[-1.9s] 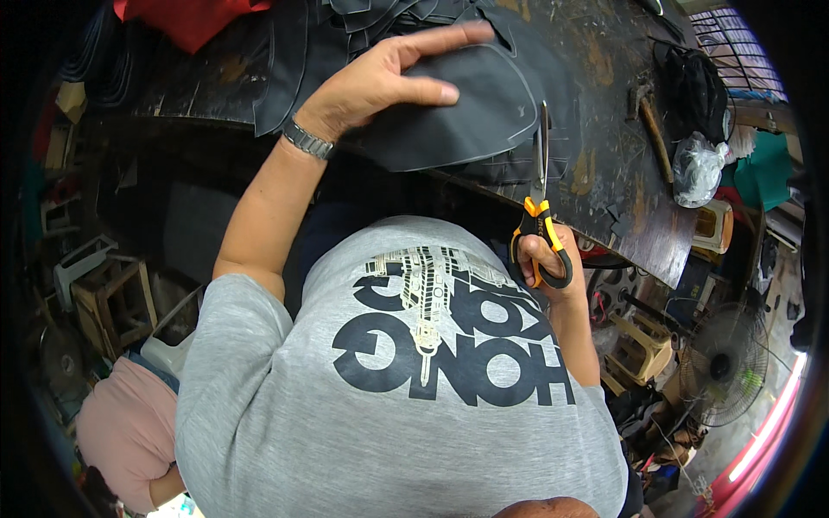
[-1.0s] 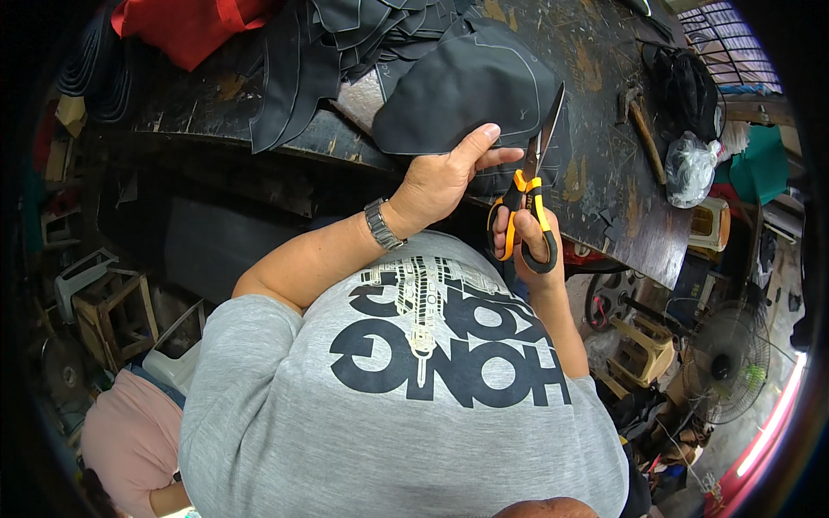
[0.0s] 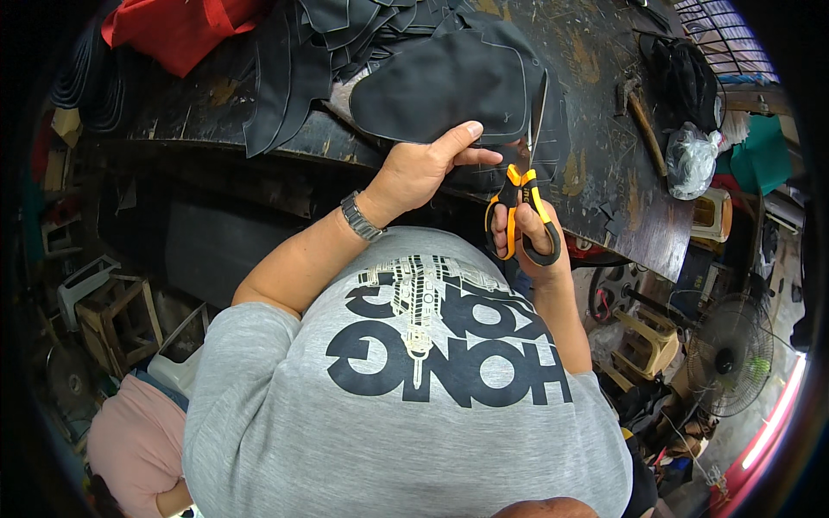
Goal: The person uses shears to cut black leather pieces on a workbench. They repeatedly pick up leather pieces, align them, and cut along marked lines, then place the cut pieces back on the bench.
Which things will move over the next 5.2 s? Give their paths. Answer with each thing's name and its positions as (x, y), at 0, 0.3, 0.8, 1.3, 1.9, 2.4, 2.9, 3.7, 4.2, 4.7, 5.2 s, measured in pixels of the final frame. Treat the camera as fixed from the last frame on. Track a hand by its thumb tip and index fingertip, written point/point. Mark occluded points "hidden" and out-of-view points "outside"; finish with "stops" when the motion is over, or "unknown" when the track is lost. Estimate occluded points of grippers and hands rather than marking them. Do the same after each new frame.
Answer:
yellow and black shears: (526, 171) (524, 172) (521, 179) (519, 176) (510, 185) (526, 182) (527, 180) (530, 180) (525, 192) stops
rounded black leather piece: (447, 85) (442, 89) (446, 90) (454, 106) (440, 98) (456, 122) (452, 115) (451, 107) (447, 98) (444, 97) (446, 104)
left hand: (471, 127)/(488, 129) (471, 135)/(483, 138) (468, 134)/(483, 134) (469, 149)/(481, 143) (456, 142)/(469, 135) (470, 163)/(484, 151) (465, 159)/(481, 152) (459, 146)/(466, 118) (440, 128)/(451, 97) (430, 131)/(443, 92) (438, 141)/(450, 101)
right hand: (519, 206)/(504, 221) (508, 207)/(501, 224) (496, 212)/(500, 232) (515, 209)/(494, 223) (503, 227)/(484, 232) (527, 207)/(491, 205) (513, 209)/(501, 227) (509, 217)/(505, 228) (509, 241)/(508, 244) (506, 246)/(509, 248) (503, 238)/(506, 239)

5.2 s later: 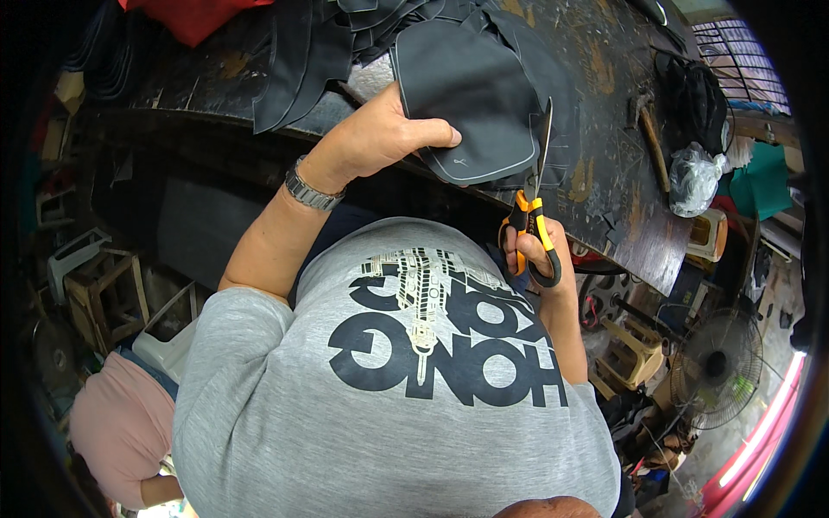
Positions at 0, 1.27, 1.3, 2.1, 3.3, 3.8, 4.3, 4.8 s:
yellow and black shears: (534, 197) (626, 127) (624, 126) (620, 121) stops
rounded black leather piece: (466, 98) (444, 69) (447, 68) outside outside stops
stack of curved black leather strips: (299, 65) (299, 65) (299, 65) hidden (298, 40) (300, 35) (290, 28) outside
left hand: (455, 135)/(470, 95) (439, 85)/(411, 16) (439, 85)/(414, 19) outside (325, 91)/(289, 41) (337, 89)/(297, 27) (273, 57)/(273, 58) outside
right hand: (509, 238)/(510, 240) (592, 122)/(589, 130) (588, 123)/(586, 131) (584, 121)/(583, 127) (590, 122)/(587, 125) (586, 119)/(585, 123) stops

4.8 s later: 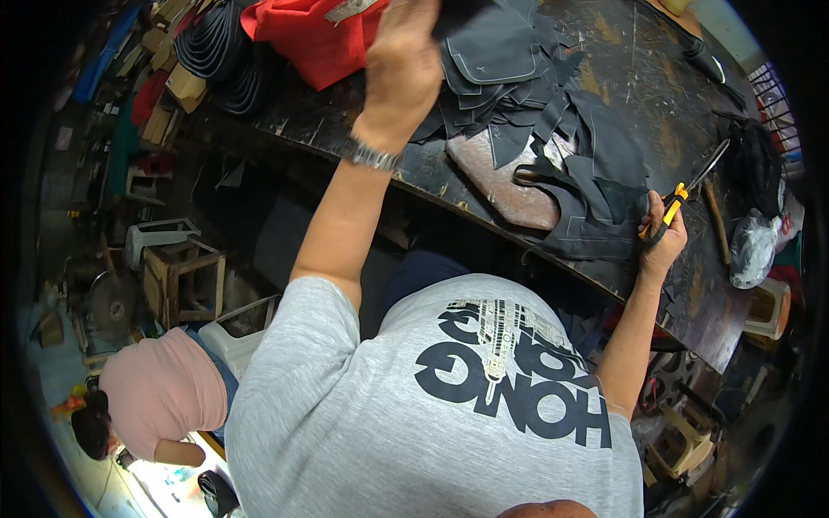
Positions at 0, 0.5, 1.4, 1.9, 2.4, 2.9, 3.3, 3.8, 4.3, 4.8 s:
yellow and black shears: (683, 193) (683, 191) (690, 203) (627, 309) (617, 296) (615, 298) (596, 294) (623, 278) (645, 278) (637, 277)
stack of curved black leather strips: (456, 16) (486, 29) (464, 42) stops
black leather sheet with marked outlines: (609, 175) (609, 175) (609, 175) (609, 175) (609, 175) (656, 156) (632, 203) (642, 193) (672, 205) (672, 205)
irregular black leather offcut: (573, 184) (573, 184) (587, 191) (531, 167) (570, 209) (570, 209) (570, 209) (570, 209) (590, 190) (590, 191)
left hand: (450, 35)/(441, 3) (505, 71)/(508, 42) (569, 190)/(578, 180) (491, 113)/(506, 113) (576, 304)/(595, 282) (675, 168)/(683, 164) (627, 170)/(624, 162) (635, 180)/(631, 173) (574, 253)/(611, 220) (569, 243)/(595, 247)
right hand: (651, 193)/(651, 200) (650, 192)/(652, 197) (656, 202)/(654, 211) (621, 329)/(601, 346) (606, 318)/(594, 335) (578, 322)/(586, 326) (574, 325)/(567, 322) (612, 312)/(587, 318) (652, 294)/(618, 305) (625, 293)/(602, 303)

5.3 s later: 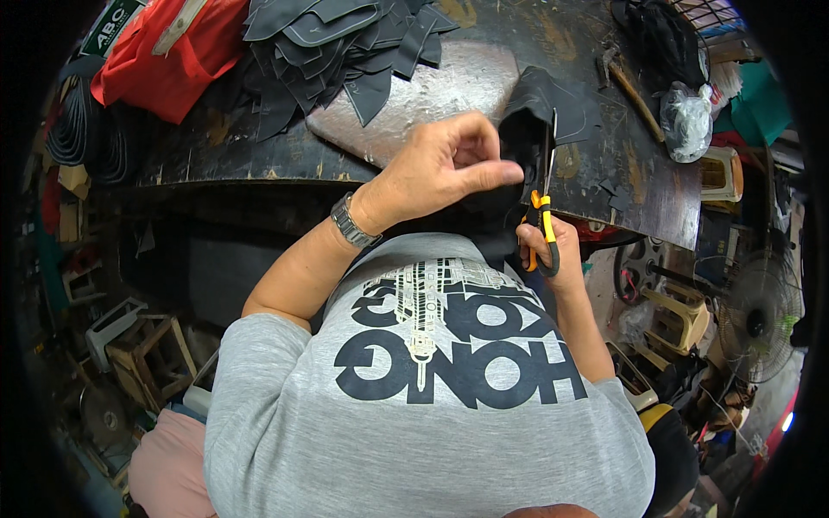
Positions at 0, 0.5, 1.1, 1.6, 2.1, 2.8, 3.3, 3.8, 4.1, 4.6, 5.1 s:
yellow and black shears: (543, 194) (538, 199) (519, 227) (521, 233) (520, 233) (536, 226) (530, 234) (532, 239) (533, 242) (533, 221) (532, 226)
black leather sheet with marked outlines: (547, 114) (541, 116) (504, 129) (504, 132) (501, 134) (517, 131) stops
left hand: (505, 181)/(507, 148) (536, 125)/(499, 40) (477, 165)/(475, 94) (477, 178)/(482, 123) (481, 174)/(482, 117) (511, 167)/(513, 113) (509, 165)/(506, 102) (506, 164)/(502, 99) (506, 163)/(503, 99) (510, 169)/(507, 101) (509, 166)/(504, 95)
right hand: (515, 227)/(521, 234) (508, 228)/(522, 238) (501, 265)/(524, 273) (502, 270)/(523, 276) (500, 268)/(522, 275) (529, 277)/(520, 264) (518, 277)/(519, 278) (515, 283)/(522, 284) (513, 285)/(520, 288) (520, 264)/(524, 271) (513, 268)/(520, 275)

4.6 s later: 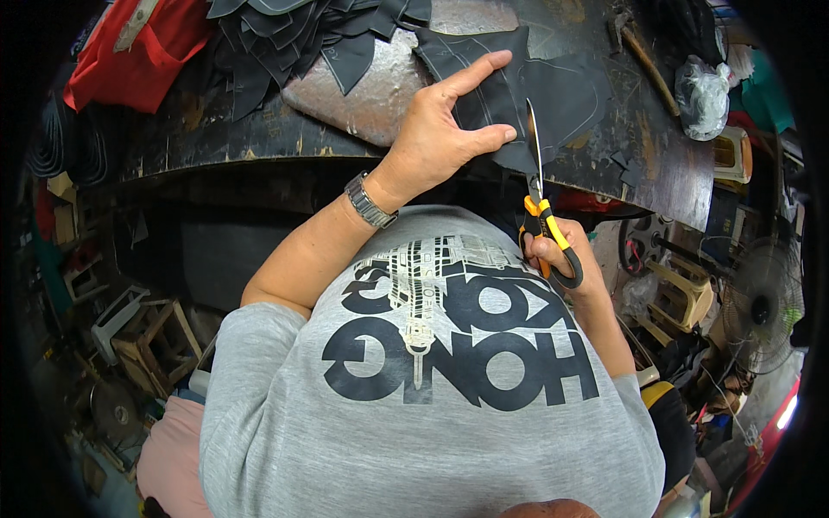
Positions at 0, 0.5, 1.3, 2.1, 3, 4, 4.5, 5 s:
yellow and black shears: (539, 194) (537, 199) (536, 178) (538, 170) (534, 156) (533, 137) (531, 117) (532, 136)
left hand: (513, 139)/(509, 63) (512, 136)/(505, 55) (513, 146)/(504, 52) (505, 119)/(494, 39) (509, 132)/(498, 43) (507, 123)/(500, 55) (505, 126)/(499, 57) (494, 116)/(503, 65)
right hand: (524, 243)/(528, 248) (516, 246)/(524, 252) (523, 218)/(527, 232) (524, 213)/(528, 227) (519, 196)/(522, 216) (512, 173)/(521, 196) (521, 153)/(518, 179) (515, 177)/(527, 198)

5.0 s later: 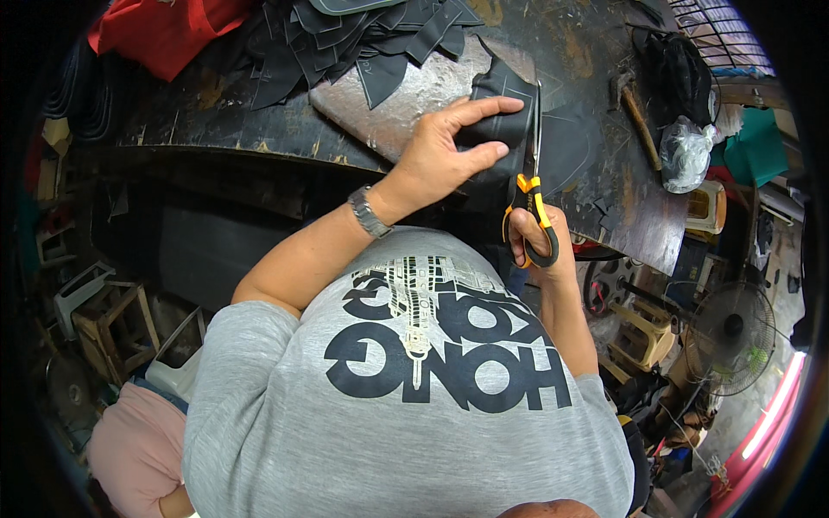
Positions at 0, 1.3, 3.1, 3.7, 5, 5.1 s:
yellow and black shears: (530, 176) (524, 225) (532, 216) (516, 233) (528, 224) (528, 224)
black leather sheet with marked outlines: (525, 132) (499, 153) (529, 125) (528, 138) stops
left hand: (503, 153)/(519, 110) (443, 173)/(496, 155) (522, 123)/(526, 96) (506, 163)/(519, 109) (502, 174)/(506, 98) (501, 174)/(506, 98)
right hand: (509, 211)/(516, 231) (509, 270)/(518, 274) (506, 251)/(502, 257) (499, 278)/(500, 270) (533, 252)/(515, 273) (531, 253)/(514, 273)

